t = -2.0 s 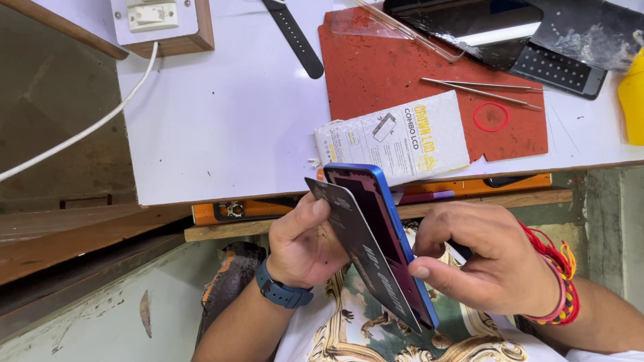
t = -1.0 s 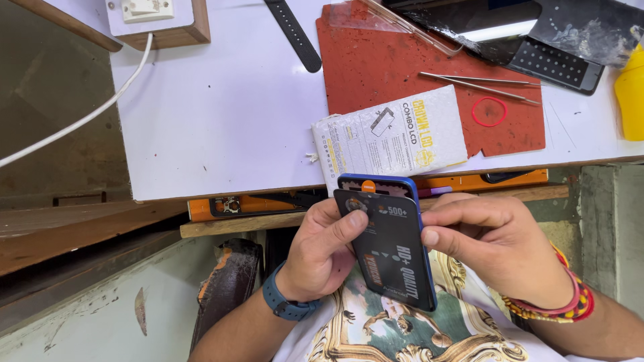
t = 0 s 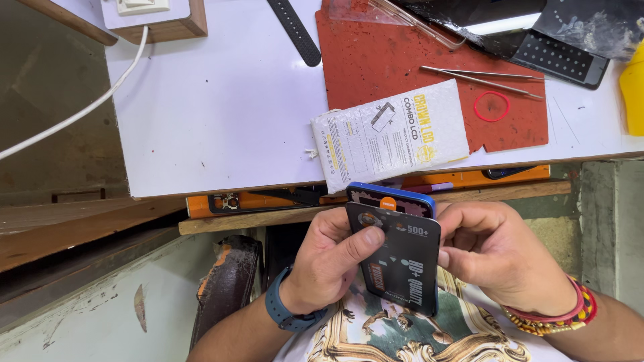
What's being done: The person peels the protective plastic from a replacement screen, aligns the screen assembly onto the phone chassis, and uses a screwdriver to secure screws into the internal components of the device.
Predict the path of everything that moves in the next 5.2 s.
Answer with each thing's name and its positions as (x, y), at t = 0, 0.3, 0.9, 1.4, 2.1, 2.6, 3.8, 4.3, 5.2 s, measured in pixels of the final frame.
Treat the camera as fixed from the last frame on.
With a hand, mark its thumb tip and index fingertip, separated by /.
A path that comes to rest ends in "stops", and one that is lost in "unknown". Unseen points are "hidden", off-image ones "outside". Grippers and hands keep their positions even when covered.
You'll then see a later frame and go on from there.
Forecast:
replacement phone screen with printed film: (396, 257) (394, 252) (389, 238) (418, 230) (462, 254) (456, 246) (469, 248) (465, 237) (440, 177)
blue phone chassis: (396, 241) (393, 238) (394, 226) (415, 218) (450, 218) (453, 206) (464, 214) (455, 206) (438, 172)
left hand: (374, 234)/(394, 226) (370, 226)/(390, 219) (355, 210)/(384, 194) (401, 234)/(414, 199) (407, 230)/(419, 204) (414, 224)/(422, 195) (415, 244)/(430, 218) (389, 256)/(406, 232) (414, 183)/(436, 187)
right hand: (439, 256)/(434, 247) (437, 249)/(428, 237) (432, 261)/(414, 214) (450, 228)/(470, 154) (521, 243)/(511, 222) (513, 230)/(500, 209) (556, 230)/(541, 206) (551, 216)/(535, 195) (575, 117)/(524, 97)

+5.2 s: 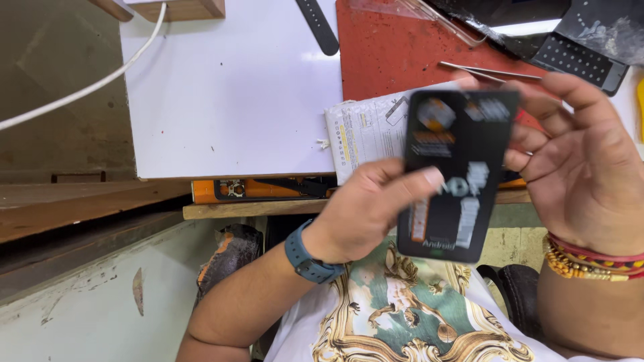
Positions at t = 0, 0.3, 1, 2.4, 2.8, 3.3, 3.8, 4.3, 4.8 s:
replacement phone screen with printed film: (455, 176) (382, 106) (379, 107) (425, 199) (437, 202) (441, 207) (454, 216) (456, 249) (458, 245)
blue phone chassis: (453, 171) (419, 79) (421, 77) (422, 189) (418, 185) (429, 198) (449, 206) (459, 236) (458, 233)
left hand: (429, 180)/(450, 186) (348, 109)/(385, 99) (331, 122)/(387, 101) (406, 205)/(427, 205) (413, 218)/(404, 151) (415, 227)/(420, 165) (424, 239)/(442, 190) (425, 269)/(443, 237) (430, 261)/(440, 238)
right hand: (596, 124)/(543, 102) (496, 184)/(450, 180) (418, 209)/(403, 227) (444, 217)/(473, 128) (453, 221)/(483, 141) (450, 225)/(487, 151) (464, 206)/(502, 164) (486, 246)/(503, 224) (476, 248)/(493, 222)

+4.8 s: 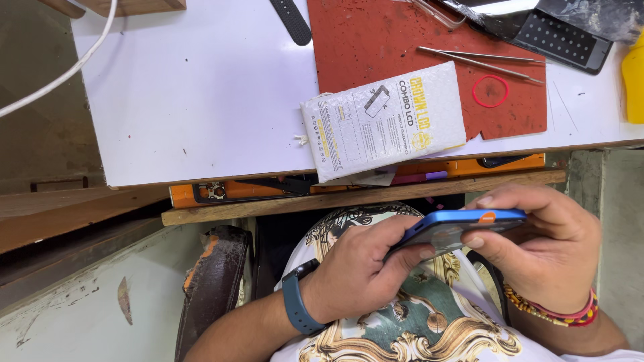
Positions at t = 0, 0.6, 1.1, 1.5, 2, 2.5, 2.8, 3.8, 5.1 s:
replacement phone screen with printed film: (453, 235) (415, 212) (396, 217) (393, 220) (395, 214) (393, 208) (391, 210) (429, 224) (452, 279)
blue phone chassis: (453, 223) (415, 202) (398, 209) (395, 213) (397, 208) (394, 202) (392, 204) (427, 215) (440, 218)
left hand: (424, 255)/(433, 230) (397, 224)/(408, 200) (389, 210)/(392, 186) (386, 212)/(388, 188) (391, 200)/(402, 171) (397, 196)/(397, 176) (399, 202)/(398, 181) (442, 239)/(440, 212) (427, 232)/(439, 212)
right hand: (473, 237)/(489, 209) (436, 234)/(442, 188) (423, 240)/(430, 220) (420, 244)/(429, 225) (419, 237)/(428, 219) (420, 229)/(417, 203) (421, 229)/(418, 204) (448, 229)/(474, 177) (496, 315)/(506, 311)

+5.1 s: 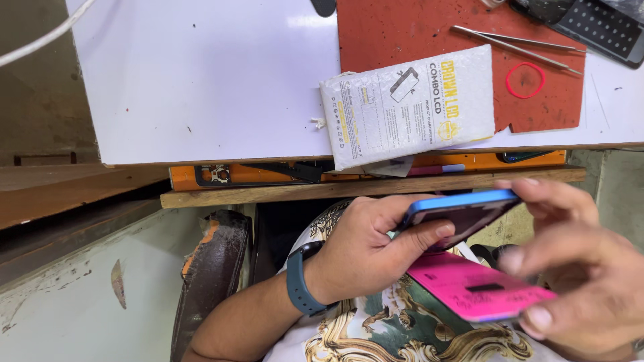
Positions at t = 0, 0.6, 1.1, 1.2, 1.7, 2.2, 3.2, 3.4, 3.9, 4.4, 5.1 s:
replacement phone screen with printed film: (471, 286) (456, 307) (440, 308) (439, 307) (463, 324) (455, 201) (451, 209) (445, 201) (465, 107) (506, 101) (551, 86)
blue phone chassis: (458, 219) (438, 209) (445, 212) (445, 211) (451, 206) (433, 162) (434, 179) (441, 197) (460, 111) (447, 96) (465, 103)
white Crown LCD bubble packet: (408, 107) (408, 107) (408, 107) (408, 107) (408, 107) (408, 107) (437, 101) (405, 63) stops
small black foam strip: (485, 288) (472, 315) (470, 349) (467, 341) (486, 325) hidden hidden hidden hidden hidden hidden
left hand: (444, 234)/(456, 213) (435, 221)/(442, 207) (439, 231)/(441, 216) (437, 228)/(437, 210) (445, 225)/(447, 171) (420, 174)/(415, 92) (473, 200)/(431, 119) (493, 235)/(455, 114) (489, 147)/(515, 14) (498, 139)/(557, 8) (521, 143)/outside
right hand: (517, 327)/(532, 324) (533, 358)/(523, 341) outside/(500, 355) outside/(490, 347) (499, 358)/(466, 323) (482, 192)/(489, 167) (507, 196)/(505, 159) (526, 183)/(505, 158) (541, 126)/(528, 91) (520, 138)/(523, 88) (630, 119)/(567, 103)

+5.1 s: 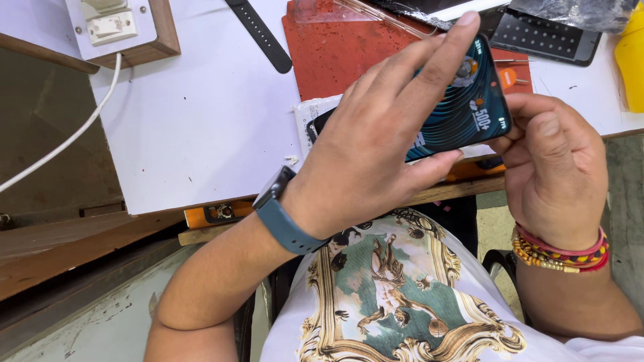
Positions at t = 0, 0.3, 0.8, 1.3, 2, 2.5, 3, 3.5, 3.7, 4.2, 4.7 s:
replacement phone screen with printed film: (443, 111) (407, 127) (307, 181) (299, 190) (309, 193) (310, 197) (305, 198) (314, 201) (312, 202) (310, 200) (312, 189)
blue phone chassis: (408, 126) (409, 117) (374, 117) stops
small black foam strip: hidden hidden (311, 178) (305, 188) (313, 192) (315, 195) (311, 197) (320, 185) (320, 184) (341, 207) (417, 160)
left hand: (449, 158)/(453, 40) (419, 188)/(382, 53) (350, 218)/(256, 107) (345, 235)/(256, 134) (350, 240)/(279, 139) (352, 244)/(280, 143) (345, 238)/(273, 140) (348, 236)/(286, 143) (346, 235)/(285, 144) (346, 236)/(286, 145) (348, 229)/(281, 131)
right hand: (549, 121)/(502, 111) (495, 132)/(487, 106) (366, 203)/(380, 146) (309, 269)/(326, 170) (321, 242)/(338, 166) (325, 240)/(342, 178) (334, 186)/(349, 150) (332, 183)/(367, 164) (334, 186)/(370, 163) (354, 212)/(392, 180) (433, 168)/(471, 148)

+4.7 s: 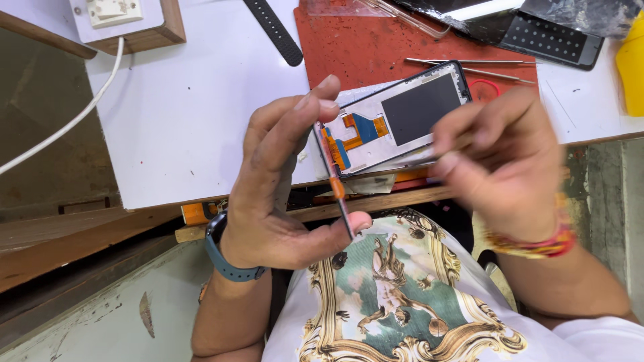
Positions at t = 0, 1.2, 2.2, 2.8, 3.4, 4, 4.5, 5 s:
replacement phone screen with printed film: (334, 179) (435, 107) (402, 115) (397, 117) (404, 121) (435, 151) (451, 176) (435, 209)
blue phone chassis: (394, 118) (394, 118) (400, 120) (395, 121) (399, 116) (431, 142) (444, 165) (427, 204)
small black foam strip: (433, 153) hidden hidden hidden hidden hidden (510, 105) (510, 105)
left hand: (367, 222)/(309, 115) (441, 167)/(429, 52) (333, 149)/(324, 126) (334, 151)/(318, 111) (336, 154)/(321, 102) (348, 190)/(352, 162) (366, 218)/(359, 183) (411, 243)/(420, 217)
right hand: (448, 162)/(489, 142) (517, 92)/(523, 60) (479, 83)/(488, 66) (465, 88)/(479, 69) (462, 106)/(470, 71) (502, 131)/(538, 101) (521, 154)/(556, 109) (452, 193)/(451, 125)

